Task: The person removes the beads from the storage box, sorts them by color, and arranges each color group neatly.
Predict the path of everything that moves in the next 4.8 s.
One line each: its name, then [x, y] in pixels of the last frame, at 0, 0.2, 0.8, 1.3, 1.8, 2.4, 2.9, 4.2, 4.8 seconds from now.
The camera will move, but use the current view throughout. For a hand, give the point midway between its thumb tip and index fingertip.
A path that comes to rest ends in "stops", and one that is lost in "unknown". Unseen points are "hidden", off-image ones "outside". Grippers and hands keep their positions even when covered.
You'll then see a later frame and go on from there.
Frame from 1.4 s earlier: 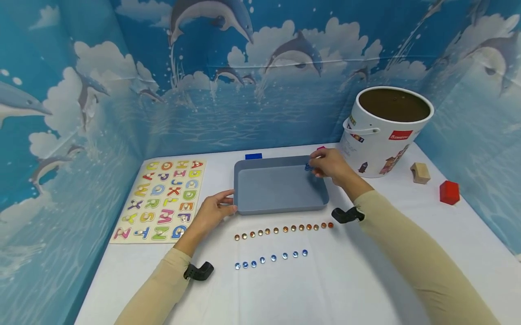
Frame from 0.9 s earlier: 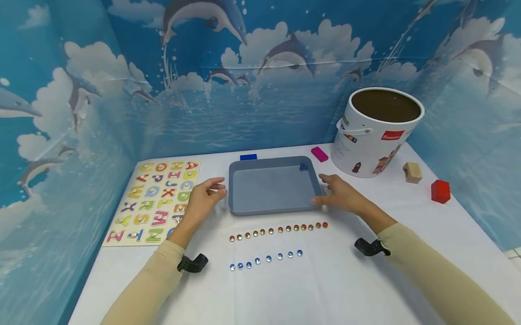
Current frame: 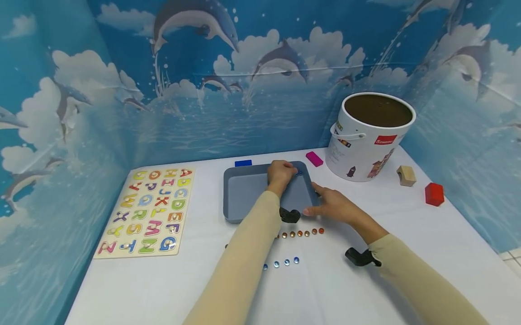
blue glass bead: hidden hidden hidden [299, 214] [302, 233] [306, 255] [306, 257] [312, 258] [312, 258]
blue glass bead: [295, 180] [295, 180] [295, 180] [295, 180] [295, 180] [295, 180] [295, 180] [295, 180] [309, 199]
left hand: [303, 169] [305, 172] [303, 173] [307, 215] [313, 251] [313, 257] [313, 258] [309, 217] [317, 201]

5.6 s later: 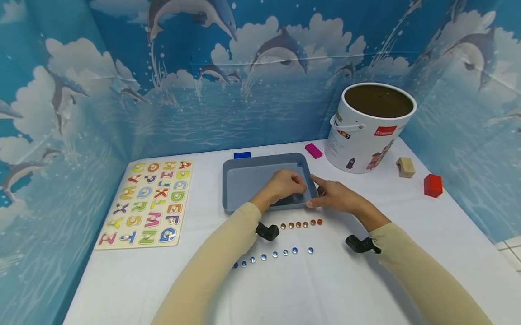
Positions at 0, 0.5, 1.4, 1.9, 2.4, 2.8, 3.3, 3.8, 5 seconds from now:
blue glass bead: [313, 218] [316, 235] hidden hidden hidden [321, 249] stops
blue glass bead: [299, 164] [299, 164] [299, 164] [299, 164] [299, 164] hidden hidden hidden [303, 222]
left hand: [313, 191] [324, 237] [328, 248] [329, 248] [329, 244] [305, 164] [305, 160] [309, 169] [309, 221]

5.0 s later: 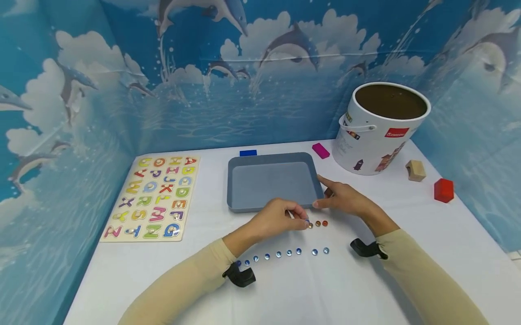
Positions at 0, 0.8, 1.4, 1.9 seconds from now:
blue glass bead: [309, 223] [333, 245] hidden hidden
left hand: [315, 223] [340, 246] [343, 249] [342, 251]

